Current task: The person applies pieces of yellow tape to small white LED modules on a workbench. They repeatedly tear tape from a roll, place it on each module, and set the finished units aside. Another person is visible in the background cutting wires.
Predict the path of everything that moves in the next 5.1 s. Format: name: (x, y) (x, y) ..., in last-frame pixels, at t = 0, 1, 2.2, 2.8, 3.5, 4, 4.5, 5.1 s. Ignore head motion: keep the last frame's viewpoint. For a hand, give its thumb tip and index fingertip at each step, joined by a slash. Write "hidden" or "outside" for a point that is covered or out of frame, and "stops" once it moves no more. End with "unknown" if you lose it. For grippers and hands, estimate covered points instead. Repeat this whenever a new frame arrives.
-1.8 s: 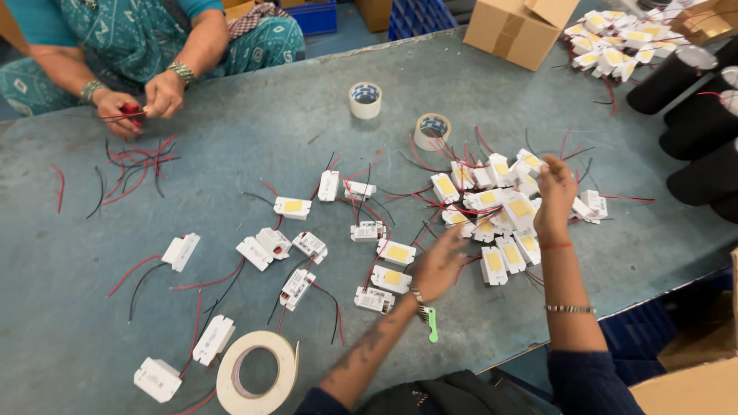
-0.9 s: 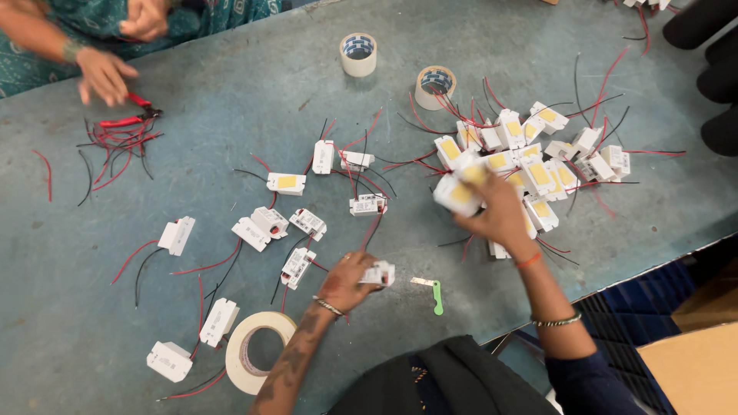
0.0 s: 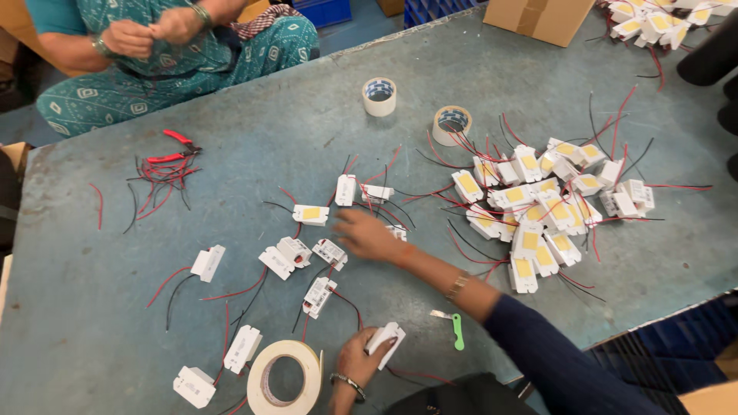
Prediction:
white LED module: (194, 386) (175, 388) (329, 321) stops
white LED module: (242, 348) (228, 368) (315, 291) stops
white LED module: (330, 254) (330, 254) (330, 254) (330, 254) (330, 254) (334, 250) (335, 214) (330, 218)
white LED module: (318, 296) (318, 296) (347, 283) (375, 300) stops
white LED module: (386, 342) (364, 363) (420, 256) (393, 283) (398, 280) (387, 276) stops
white LED module: (395, 233) (395, 233) (395, 233) (395, 233) (395, 233) (384, 216) (374, 200) (379, 219)
white LED module with yellow tape: (310, 214) (511, 175) hidden hidden hidden hidden hidden hidden
left hand: (390, 340)/(379, 328) (223, 363)/(159, 376) (357, 291)/(334, 266) (380, 304)/(372, 294) (383, 310)/(372, 300) (330, 253)/(340, 233) (339, 226)/(327, 201) (352, 238)/(342, 232)
right hand: (344, 241)/(336, 226) (512, 189)/(518, 162) (432, 261)/(423, 255) (403, 279)/(399, 289) (412, 295)/(404, 284) (377, 242)/(362, 230) (382, 215)/(384, 193) (396, 196)/(391, 189)

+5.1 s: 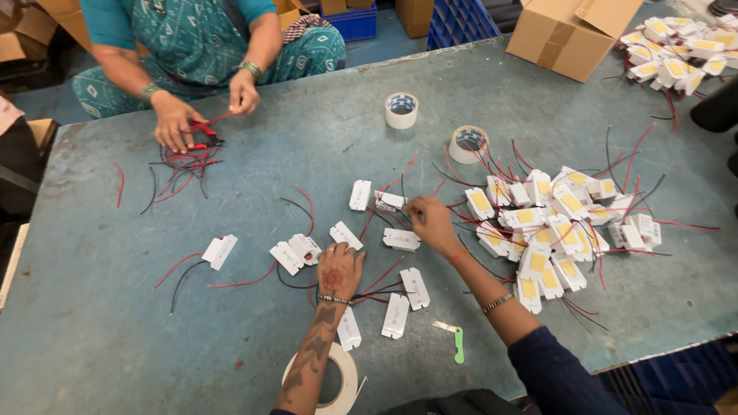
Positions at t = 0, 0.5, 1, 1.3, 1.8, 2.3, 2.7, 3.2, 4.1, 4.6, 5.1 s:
yellow foam tape roll: (323, 379) (323, 379) (323, 379) (323, 379) (323, 379) (323, 379) (323, 379) (323, 379) outside outside outside
green-handled blade: (458, 344) (458, 344) (458, 344) (458, 344) (458, 344) (458, 344) (458, 344) (458, 344) (444, 378) (431, 368) (473, 374)
white LED module: (219, 251) (219, 251) (219, 251) (219, 251) (198, 252) (248, 298) (248, 297) (280, 299) (320, 330) stops
white LED module: (286, 257) (286, 257) (286, 257) (286, 257) (286, 257) (286, 257) (286, 257) (288, 279) (324, 310) stops
white LED module: (304, 248) (304, 248) (304, 248) (304, 248) (304, 248) (284, 256) (313, 244) (314, 276) (352, 296) stops
white LED module: (345, 236) (371, 333) stops
white LED module: (360, 195) (355, 201) (370, 229) (373, 251) (342, 287) stops
white LED module: (390, 202) (390, 205) (403, 211) (391, 233) (386, 267) stops
white LED module: (401, 239) (401, 239) (401, 239) (397, 256) (384, 302) stops
left hand: (362, 255)/(353, 248) (360, 215)/(346, 199) (362, 236)/(380, 226) (373, 256)/(384, 245) (217, 254)/(202, 241) (250, 297)/(238, 294) (253, 295)/(225, 288) (291, 302)/(271, 274) outside outside (417, 385)/(418, 379)
right hand: (410, 216)/(406, 209) (392, 221)/(392, 210) (409, 225)/(411, 206) (402, 245)/(396, 224) (412, 273)/(396, 249) (286, 274)/(274, 243) (315, 241)/(311, 225) (317, 274)/(296, 264) (443, 360)/(442, 347) (428, 367)/(427, 354) (434, 328)/(437, 322)

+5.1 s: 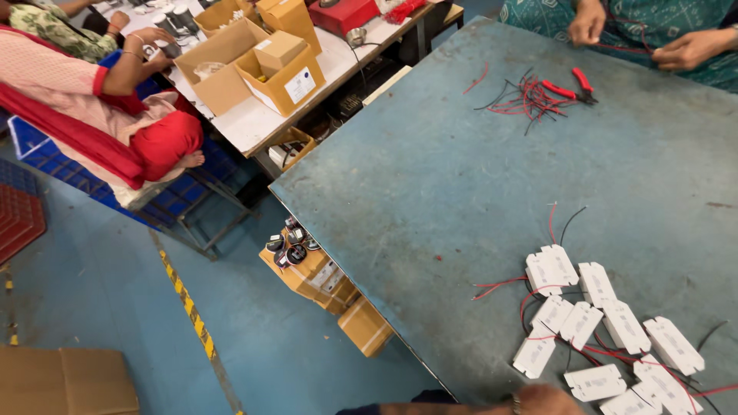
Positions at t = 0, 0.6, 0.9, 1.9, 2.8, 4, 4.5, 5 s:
yellow foam tape roll: (519, 409) outside outside outside outside stops
left hand: (564, 411)/(563, 408) outside outside outside outside outside outside outside
right hand: (618, 403)/(622, 402) outside outside outside outside outside outside outside

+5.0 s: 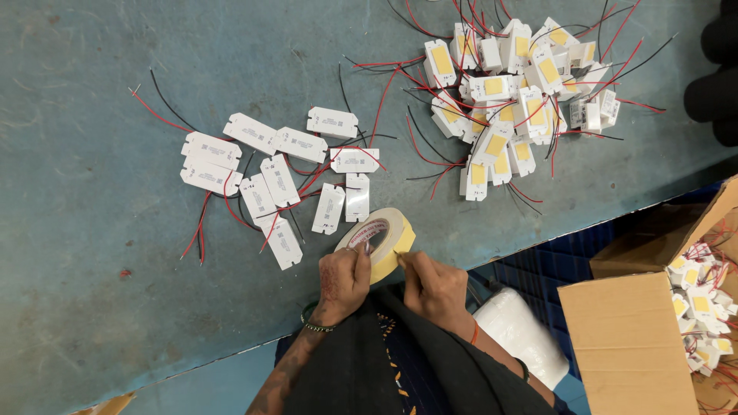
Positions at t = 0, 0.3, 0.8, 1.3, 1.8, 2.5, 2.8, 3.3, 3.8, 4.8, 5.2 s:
yellow foam tape roll: (377, 243) (374, 239) (387, 227) (381, 229) (380, 236) (380, 237) (380, 237) (377, 225) (407, 213) (378, 225) (380, 226)
green-handled blade: (400, 256) (406, 258) (424, 232) (443, 226) (427, 261) (408, 252) (406, 248) (412, 243) (413, 242) (414, 239) (427, 260)
left hand: (366, 247)/(368, 257) (364, 242)/(366, 253) (371, 222)/(375, 241) (376, 241)/(372, 241) (386, 254)/(378, 243) (389, 258)/(377, 254) (391, 255)/(380, 251) (389, 241)/(377, 241) (409, 217)/(403, 211) (373, 246)/(368, 238) (381, 252)/(371, 243)
right hand: (407, 258)/(406, 260) (416, 264)/(414, 264) (427, 231)/(422, 227) (424, 217)/(423, 216) (407, 246)/(409, 242) (406, 254)/(407, 251) (412, 254)/(408, 251) (422, 252)/(421, 249) (440, 221)/(432, 211) (412, 240)/(412, 228) (407, 245)/(405, 233)

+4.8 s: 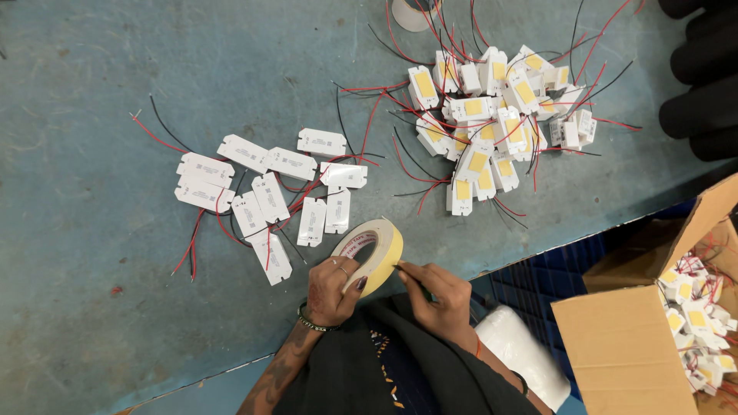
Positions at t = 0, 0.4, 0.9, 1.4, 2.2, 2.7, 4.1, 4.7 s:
green-handled blade: (404, 271) (416, 293) (416, 295) (415, 296) (399, 268) (443, 258) (419, 278) (421, 276)
left hand: (364, 277)/(359, 269) (372, 283)/(362, 274) (376, 285)/(364, 274) (379, 286)/(366, 273) (382, 270)/(371, 270) (363, 253)/(365, 263) (376, 272)/(369, 267) (376, 274)/(369, 269)
right hand: (402, 272)/(401, 260) (397, 277)/(394, 266) (396, 281)/(393, 269) (397, 280)/(394, 270) (407, 278)/(402, 270) (431, 255)/(429, 251) (400, 263)/(399, 256) (402, 260)/(402, 254)

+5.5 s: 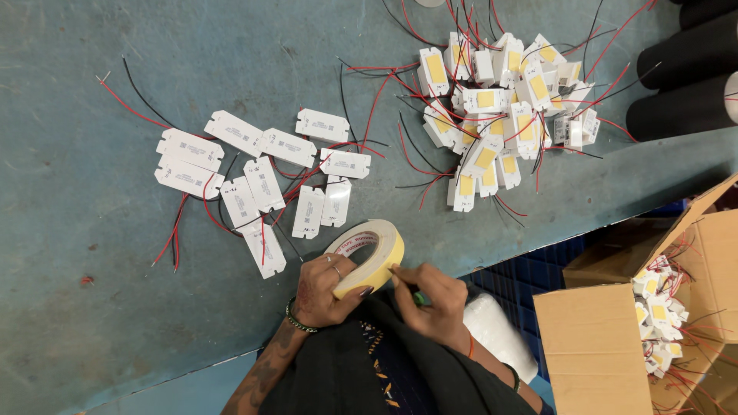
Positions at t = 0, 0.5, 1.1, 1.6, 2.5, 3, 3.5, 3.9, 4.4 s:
yellow foam tape roll: (366, 256) (365, 255) (365, 253) (355, 236) (366, 239) (361, 242) (347, 232) (368, 237) (363, 235)
green-handled blade: (416, 295) (411, 293) (406, 290) (430, 279) (412, 265) (405, 272) (408, 260) (411, 251) (421, 250)
left hand: (369, 289)/(357, 274) (372, 288)/(359, 272) (372, 281)/(360, 271) (346, 245)/(344, 252) (364, 247)/(358, 256) (372, 252)/(361, 251) (330, 235)/(337, 253) (355, 239)/(354, 249) (363, 243)/(357, 249)
right hand: (396, 277)/(396, 271) (391, 275)/(391, 268) (390, 275)/(388, 264) (414, 272)/(414, 266) (393, 248)/(393, 241) (388, 256)/(386, 245) (396, 279)/(394, 272) (404, 246)/(404, 240) (401, 236)/(402, 231)

